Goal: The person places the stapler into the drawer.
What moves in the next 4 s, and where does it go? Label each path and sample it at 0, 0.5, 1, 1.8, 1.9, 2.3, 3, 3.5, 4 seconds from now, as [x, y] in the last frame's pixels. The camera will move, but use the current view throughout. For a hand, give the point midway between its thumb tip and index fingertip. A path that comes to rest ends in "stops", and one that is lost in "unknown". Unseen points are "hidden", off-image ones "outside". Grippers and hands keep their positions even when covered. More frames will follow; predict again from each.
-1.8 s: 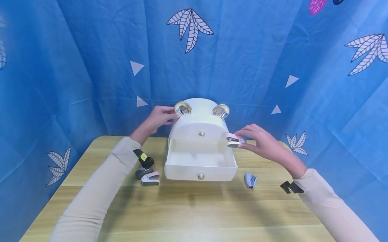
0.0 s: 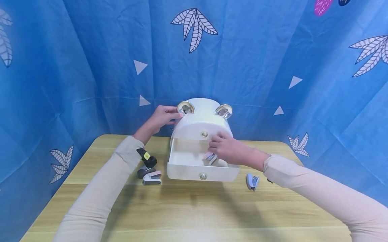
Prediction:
right hand: [211, 152] [213, 154] [215, 151] [243, 148] [246, 152] [251, 167] [251, 178] [249, 180] [248, 180]

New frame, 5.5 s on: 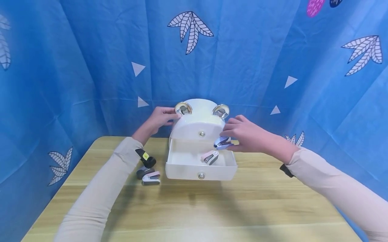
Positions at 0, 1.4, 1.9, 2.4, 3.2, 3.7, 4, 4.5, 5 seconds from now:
blue stapler: [223, 143] [189, 158] [188, 159] [188, 159] [191, 157] stops
right hand: [221, 144] [187, 158] [187, 158] [188, 157] [181, 156] [194, 185] [200, 184] [198, 180] [198, 171]

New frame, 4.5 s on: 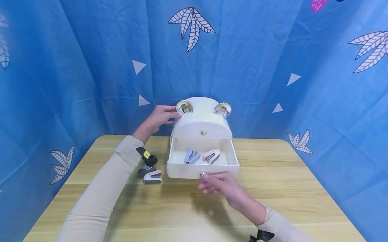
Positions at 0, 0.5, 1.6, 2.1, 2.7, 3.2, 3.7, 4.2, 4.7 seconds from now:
white rectangular drawer with gold knob: [203, 163] [202, 158] [200, 147] stops
right hand: [198, 181] [198, 172] [197, 152] [202, 154] [200, 163] [195, 163] [195, 163] [195, 163] [196, 167]

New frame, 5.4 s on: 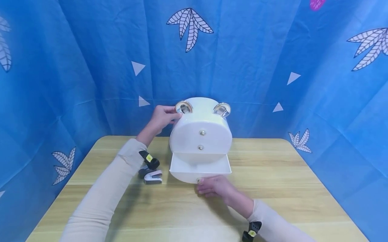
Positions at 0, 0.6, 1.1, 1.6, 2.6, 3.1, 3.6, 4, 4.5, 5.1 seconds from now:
pink and white stapler: [153, 177] [153, 177] [153, 177] [153, 177] [153, 177] [153, 177] [149, 178] [149, 179] [146, 186] [152, 197]
right hand: [195, 183] [196, 195] [196, 197] [196, 196] [156, 179] [154, 176] [153, 178] [151, 178] [145, 183] [154, 197]

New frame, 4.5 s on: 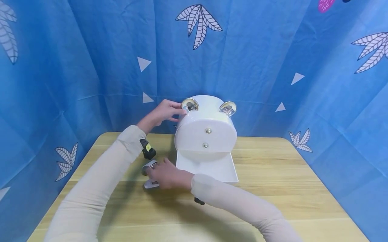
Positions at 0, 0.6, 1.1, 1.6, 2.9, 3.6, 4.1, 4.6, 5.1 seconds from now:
pink and white stapler: [152, 184] [160, 195] [193, 159] [211, 152] [209, 166] stops
left hand: [184, 110] [184, 110] [184, 110] [184, 110] [182, 102] stops
right hand: [151, 180] [163, 194] [195, 161] [212, 154] [209, 168] [209, 169] [210, 169] [200, 161] [168, 166]

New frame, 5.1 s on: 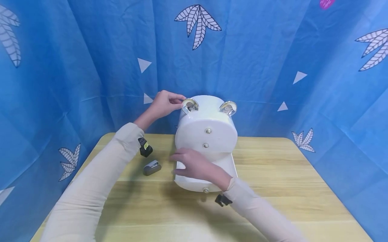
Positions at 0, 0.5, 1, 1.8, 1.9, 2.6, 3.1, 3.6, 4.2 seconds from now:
gray stapler: [152, 168] [152, 168] [150, 168] [149, 172] [148, 174] [145, 184] [167, 178] [200, 157] [213, 162]
right hand: [167, 167] [147, 168] [146, 166] [154, 171] [153, 173] [147, 184] [168, 179] [202, 158] [216, 164]

